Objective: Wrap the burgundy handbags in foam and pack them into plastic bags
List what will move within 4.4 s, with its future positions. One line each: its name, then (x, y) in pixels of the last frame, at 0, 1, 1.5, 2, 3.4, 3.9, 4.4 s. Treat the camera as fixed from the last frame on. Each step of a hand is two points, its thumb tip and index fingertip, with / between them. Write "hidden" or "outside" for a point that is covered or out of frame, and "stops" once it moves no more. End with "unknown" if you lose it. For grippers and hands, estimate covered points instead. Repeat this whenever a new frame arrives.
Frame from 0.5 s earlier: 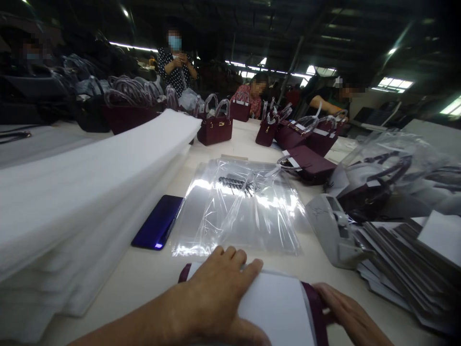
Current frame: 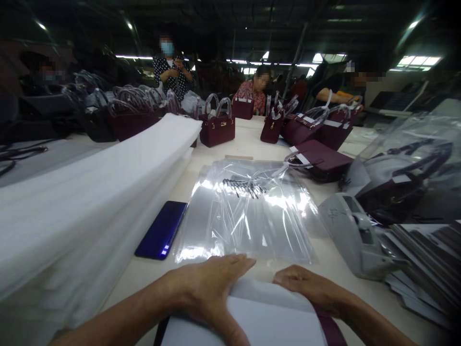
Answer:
burgundy handbag wrapped in white foam: (249, 319) (247, 335) (252, 344) (252, 344) (252, 344) (252, 344) hidden
white card sheet: (252, 324) outside (241, 326) (241, 326) hidden (230, 302) hidden
clear plastic bag with black print: (245, 209) (245, 209) (248, 211) (252, 214) (258, 217) (249, 214) (240, 205)
left hand: outside/(255, 260) outside/(258, 280) (260, 276)/(238, 237) (207, 216)/(201, 231) (206, 215)/(211, 223) (228, 204)/(224, 210) (209, 196)/(210, 207)
right hand: (277, 281)/(294, 295) (248, 238)/(237, 220) (258, 234)/(255, 233) (292, 226)/(291, 224) unknown

